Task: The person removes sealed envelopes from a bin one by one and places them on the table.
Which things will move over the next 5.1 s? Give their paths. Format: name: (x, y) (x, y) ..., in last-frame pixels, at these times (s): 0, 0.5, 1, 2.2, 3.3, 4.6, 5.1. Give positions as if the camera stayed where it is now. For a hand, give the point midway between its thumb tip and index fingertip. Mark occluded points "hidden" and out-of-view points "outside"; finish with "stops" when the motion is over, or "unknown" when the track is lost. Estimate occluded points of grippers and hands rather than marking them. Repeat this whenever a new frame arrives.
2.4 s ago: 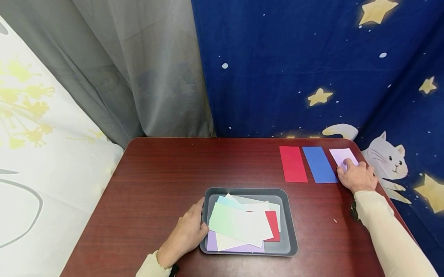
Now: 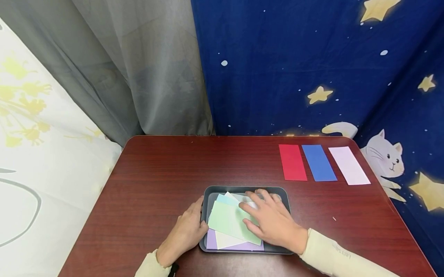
pale green envelope: (239, 222) (239, 222) (240, 222) (263, 201) (309, 202) (306, 211) (307, 210)
right hand: (238, 214) (236, 230) (239, 228) (262, 211) (306, 212) (297, 212) (284, 203)

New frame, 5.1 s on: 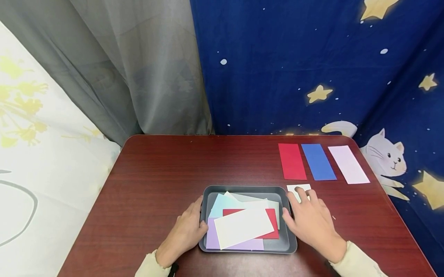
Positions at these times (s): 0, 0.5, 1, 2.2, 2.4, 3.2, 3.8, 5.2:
cream envelope: (244, 228) (244, 228) (244, 227) (246, 226) (246, 225) (255, 213) (272, 204) (332, 206)
right hand: (283, 203) (259, 211) (243, 224) (240, 231) (240, 230) (250, 219) (267, 209) (322, 205)

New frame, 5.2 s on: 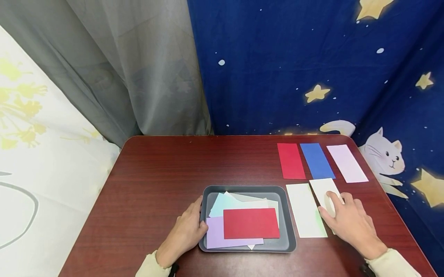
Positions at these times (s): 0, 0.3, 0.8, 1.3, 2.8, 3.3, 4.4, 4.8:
red envelope: (251, 223) (251, 223) (251, 223) (251, 223) (251, 223) (250, 223) (252, 218) (256, 211)
right hand: (321, 203) (325, 205) (325, 206) (322, 202) (255, 216) (247, 229) (249, 224) (254, 218)

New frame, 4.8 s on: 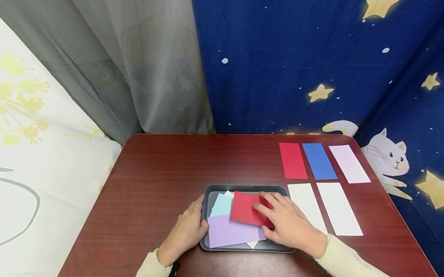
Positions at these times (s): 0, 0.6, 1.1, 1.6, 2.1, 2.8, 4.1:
red envelope: (258, 211) (275, 201) (294, 194) (317, 193) (342, 197) (369, 210) (371, 209)
right hand: (255, 218) (273, 209) (292, 202) (315, 201) (338, 204) (364, 211) (360, 205)

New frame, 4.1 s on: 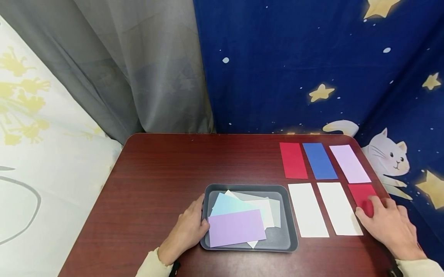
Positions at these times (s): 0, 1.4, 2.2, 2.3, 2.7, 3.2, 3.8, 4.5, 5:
purple envelope: (237, 229) (237, 229) (237, 229) (237, 229) (238, 227) (238, 225) (240, 212) (225, 178) (212, 164)
left hand: (201, 207) (200, 208) (224, 212) (231, 220) (235, 231) (236, 228) (237, 216) (221, 179) (209, 163)
right hand: (361, 205) (278, 206) stops

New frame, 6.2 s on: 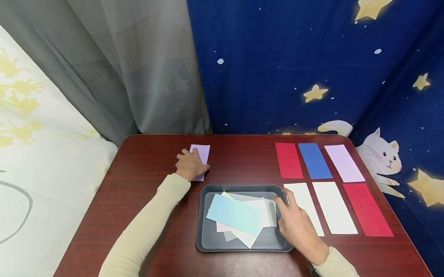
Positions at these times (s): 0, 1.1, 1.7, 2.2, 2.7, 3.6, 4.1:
light blue envelope: (234, 215) (234, 215) (234, 215) (234, 211) (233, 214) (235, 213) (231, 205)
left hand: (197, 160) (205, 164) (226, 200) (232, 217) (233, 218) (237, 216) (235, 207)

